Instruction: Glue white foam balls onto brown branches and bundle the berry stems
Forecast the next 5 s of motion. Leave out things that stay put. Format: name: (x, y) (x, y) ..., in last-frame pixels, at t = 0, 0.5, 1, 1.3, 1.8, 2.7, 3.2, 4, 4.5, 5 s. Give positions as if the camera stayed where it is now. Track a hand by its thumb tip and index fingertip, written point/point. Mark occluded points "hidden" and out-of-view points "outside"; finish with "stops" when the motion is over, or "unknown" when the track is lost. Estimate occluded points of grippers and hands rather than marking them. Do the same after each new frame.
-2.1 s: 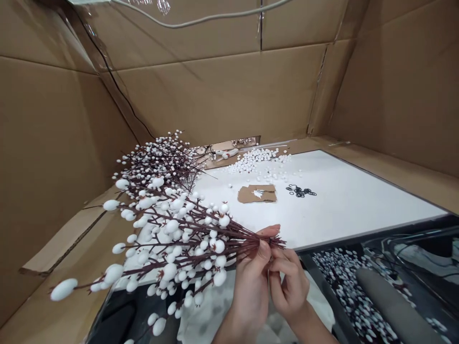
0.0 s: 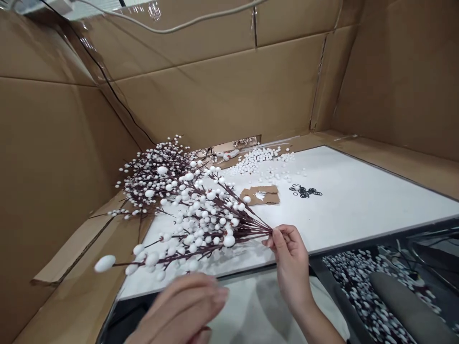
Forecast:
banded bundle of white berry stems: (197, 222) (194, 215) (194, 208) (192, 209) (193, 208) (186, 195) (183, 200) (217, 241) (219, 241) (222, 248)
right hand: (276, 229)/(275, 234) (274, 230)/(272, 236) (265, 236)/(271, 226) (267, 234)/(273, 216) (270, 225)/(271, 214) (270, 231)/(277, 204) (293, 206)/(286, 193) (296, 189)/(281, 168) (302, 180)/(288, 177) (312, 180)/(309, 175)

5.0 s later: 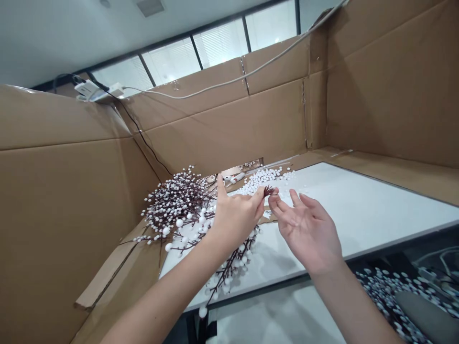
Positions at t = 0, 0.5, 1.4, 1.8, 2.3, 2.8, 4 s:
banded bundle of white berry stems: (233, 258) (236, 265) (243, 269) (239, 271) (236, 270) stops
left hand: (261, 201)/(263, 191) (264, 198)/(260, 192) (276, 195)/(269, 196) (277, 199)/(273, 198) (279, 202)/(272, 209) (283, 204)/(277, 210) (285, 211)/(279, 215)
right hand: (296, 197)/(294, 193) (304, 210)/(307, 192) (298, 206)/(327, 188) (330, 194)/(331, 177) (375, 192)/(330, 181) (396, 174)/(345, 163) (336, 154)/(320, 160)

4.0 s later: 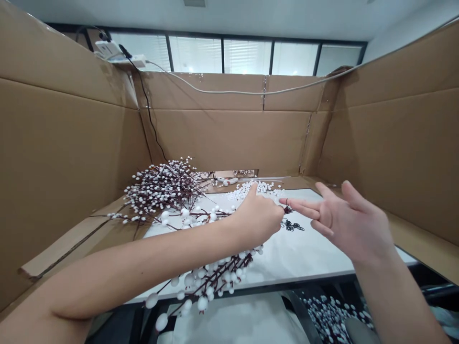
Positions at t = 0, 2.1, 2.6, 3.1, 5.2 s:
banded bundle of white berry stems: (219, 266) (172, 194) (164, 201) (160, 200) (158, 214)
left hand: (278, 220)/(271, 223) (224, 191)/(225, 192) (222, 204)/(222, 204) (214, 195)/(214, 195) (214, 207)/(214, 208)

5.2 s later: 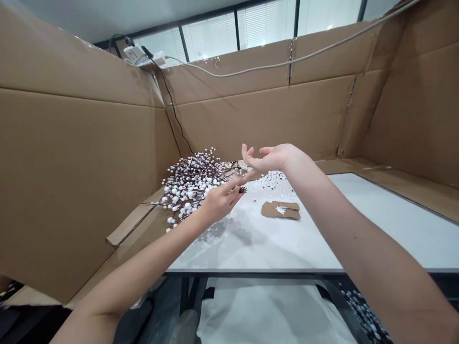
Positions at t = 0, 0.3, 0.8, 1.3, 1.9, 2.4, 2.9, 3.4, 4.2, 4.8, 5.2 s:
banded bundle of white berry stems: (192, 201) (193, 200) (207, 221) (223, 210) (240, 225) (239, 230) (236, 230) (239, 231) stops
left hand: (241, 194)/(242, 195) (243, 198)/(243, 201) (250, 200)/(252, 198) (249, 213)/(257, 205) (244, 223)/(239, 227) (245, 227)/(245, 225) (251, 220)/(243, 222) (255, 222)/(253, 222) (260, 221)/(254, 225) (261, 217)/(260, 224) (263, 215)/(259, 220)
right hand: (260, 150)/(252, 141) (270, 164)/(258, 174) (280, 172)/(263, 175) (299, 189)/(296, 179) (257, 204)/(252, 211) (260, 204)/(256, 215) (258, 197)/(257, 211) (263, 201)/(269, 210) (271, 199)/(277, 212) (275, 204)/(281, 218) (272, 202)/(277, 214)

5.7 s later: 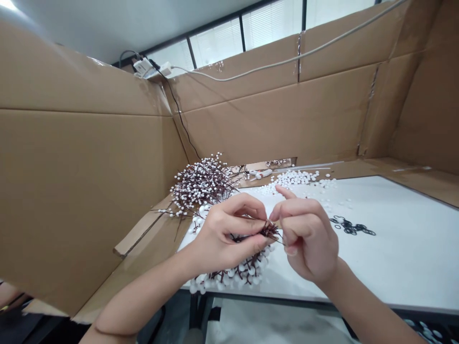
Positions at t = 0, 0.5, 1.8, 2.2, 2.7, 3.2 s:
banded bundle of white berry stems: (235, 269) (235, 269) (241, 255) (236, 247) (229, 247) (225, 247)
left hand: (273, 242)/(274, 245) (275, 240)/(277, 246) (268, 222)/(266, 220) (256, 207)/(255, 211) (247, 200)/(253, 204) (222, 170)/(228, 176)
right hand: (285, 228)/(289, 250) (286, 223)/(298, 248) (266, 220)/(261, 229) (264, 215)/(255, 215) (244, 220)/(246, 188) (236, 203)/(232, 179)

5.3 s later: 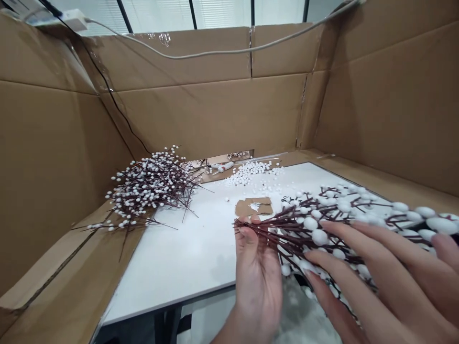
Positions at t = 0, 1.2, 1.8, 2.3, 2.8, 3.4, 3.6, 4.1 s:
banded bundle of white berry stems: (326, 229) (342, 228) (353, 230) (358, 236) (357, 236) (362, 236) stops
left hand: (248, 221)/(247, 217) (259, 240)/(254, 230) (270, 249)/(266, 243) (279, 257)/(274, 251) (281, 255)/(278, 252) (281, 256)/(279, 256) (277, 252)/(272, 243) (283, 257)/(260, 239)
right hand: (322, 283)/(315, 258) (304, 259)/(296, 253) (311, 249)/(302, 259) (312, 258)/(306, 267) (313, 264)/(309, 261) (308, 261)/(305, 261) (304, 258)/(303, 257) (306, 257)/(301, 261)

